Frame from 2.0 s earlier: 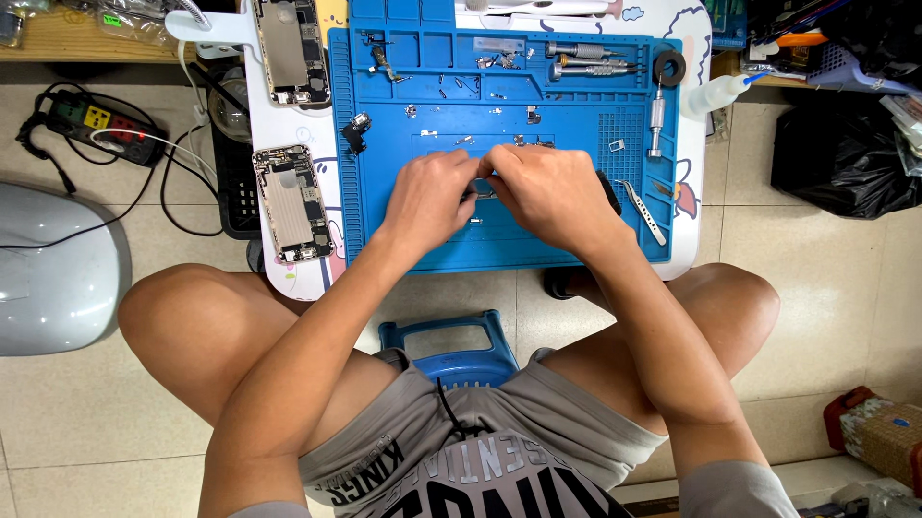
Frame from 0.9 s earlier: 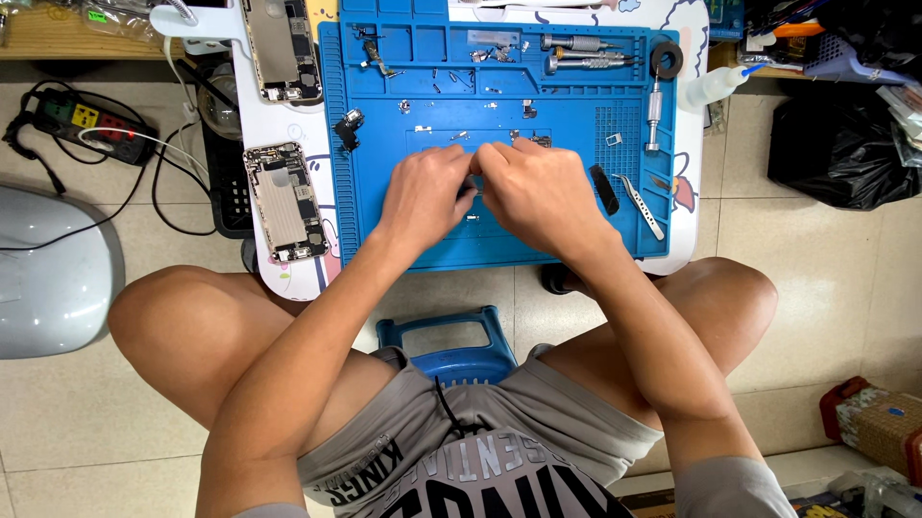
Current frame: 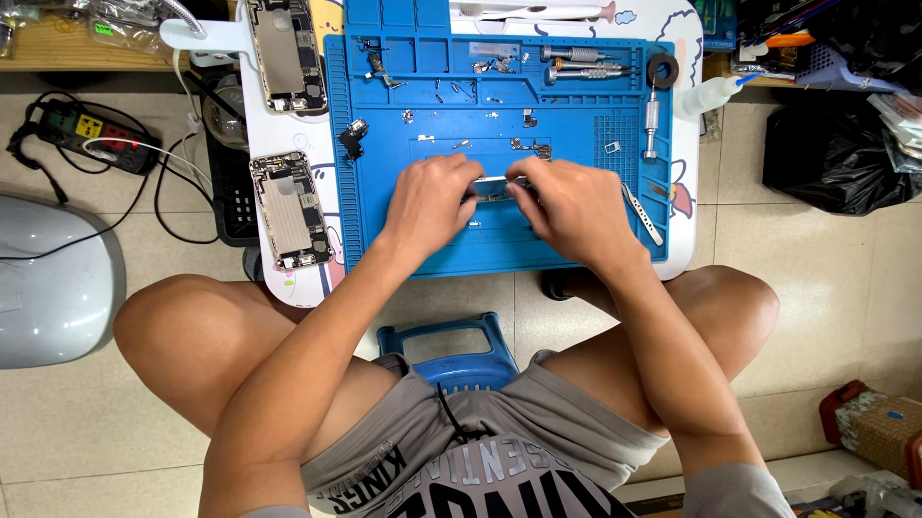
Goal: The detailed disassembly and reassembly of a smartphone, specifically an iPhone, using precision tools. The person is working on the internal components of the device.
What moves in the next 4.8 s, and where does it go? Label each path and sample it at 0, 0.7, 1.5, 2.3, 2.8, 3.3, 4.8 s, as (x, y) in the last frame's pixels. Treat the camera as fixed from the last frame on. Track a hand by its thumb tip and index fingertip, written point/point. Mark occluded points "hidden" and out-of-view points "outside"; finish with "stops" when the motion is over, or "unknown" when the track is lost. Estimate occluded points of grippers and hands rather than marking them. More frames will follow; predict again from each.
opened iPhone with white screen: (487, 189) (493, 190) (490, 191) (506, 192) (504, 196) stops
light blue precision screwdriver: hidden (608, 124) (611, 108) (563, 211) (552, 214) stops
left hand: (470, 197)/(479, 185) (470, 198)/(482, 186) (505, 201)/(483, 187) (497, 168)/(492, 187) (504, 90)/(521, 87) (505, 96)/(515, 92) (507, 93)/(501, 83)
right hand: (516, 182)/(517, 181) (608, 110)/(607, 112) (629, 77)/(606, 110) (543, 188)/(529, 185) (565, 194)/(525, 191) (553, 201)/(522, 183) (559, 206)/(524, 195)

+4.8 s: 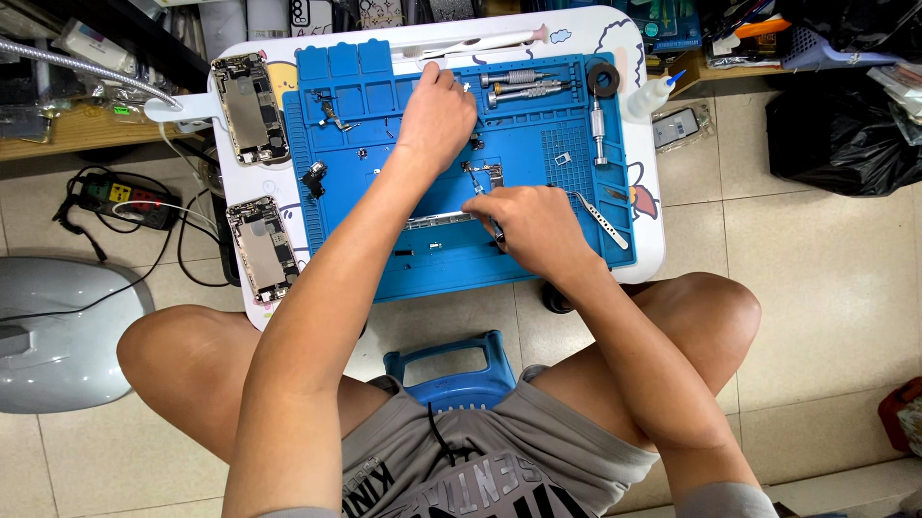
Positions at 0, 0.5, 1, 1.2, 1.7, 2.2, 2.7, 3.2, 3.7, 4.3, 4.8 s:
light blue precision screwdriver: (496, 232) (494, 227) (493, 214) (492, 217) (498, 155) (492, 165) stops
left hand: (457, 120)/(451, 111) (411, 168)/(416, 178) (416, 184)/(425, 192) (427, 190)/(428, 194) (428, 190)/(428, 194) (425, 184)/(427, 187) (430, 188)/(430, 190) stops
right hand: (506, 221)/(469, 213) (481, 216)/(470, 215) (474, 208)/(466, 207) (472, 211)/(466, 211) (474, 158)/(457, 155) (470, 162)/(460, 166) stops

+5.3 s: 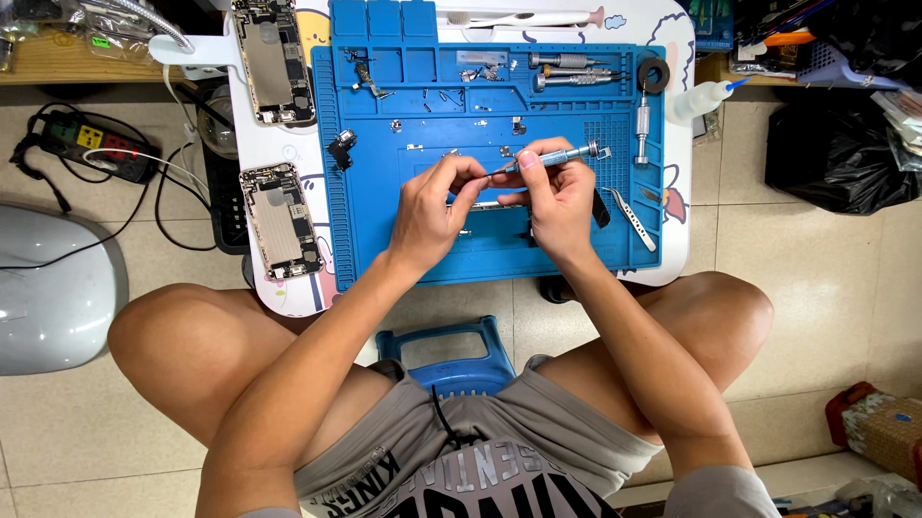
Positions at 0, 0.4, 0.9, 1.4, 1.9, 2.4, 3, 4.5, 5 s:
left hand: (483, 177)/(481, 177) (483, 177)/(481, 178) (483, 176)/(480, 174) (481, 177)/(482, 177) (471, 178)/(469, 159) (464, 179)/(473, 160) (469, 178)/(477, 168) stops

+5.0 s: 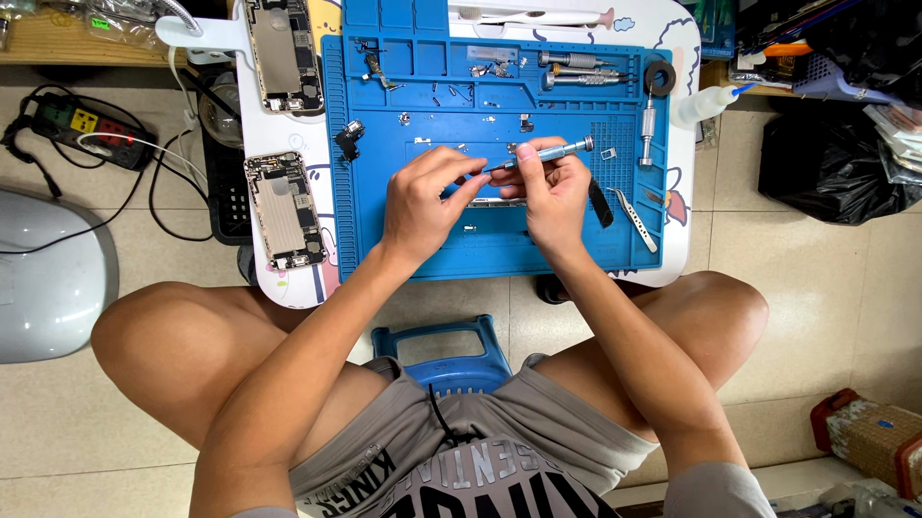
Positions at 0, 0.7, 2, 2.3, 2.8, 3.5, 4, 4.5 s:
opened iPhone with white screen: (483, 203) (476, 200) (470, 192) stops
light blue precision screwdriver: (545, 154) (546, 148) (508, 179) (499, 181) (495, 183) (491, 185) (485, 184) hidden
left hand: (481, 173)/(487, 162) (454, 207)/(464, 188) (451, 208)/(458, 186) stops
right hand: (521, 149)/(512, 155) (526, 139)/(519, 148) (488, 184)/(497, 169) (484, 183)/(487, 170) (484, 185)/(486, 171) (478, 187)/(483, 176) (482, 185)/(480, 182) (475, 176)/(478, 178)

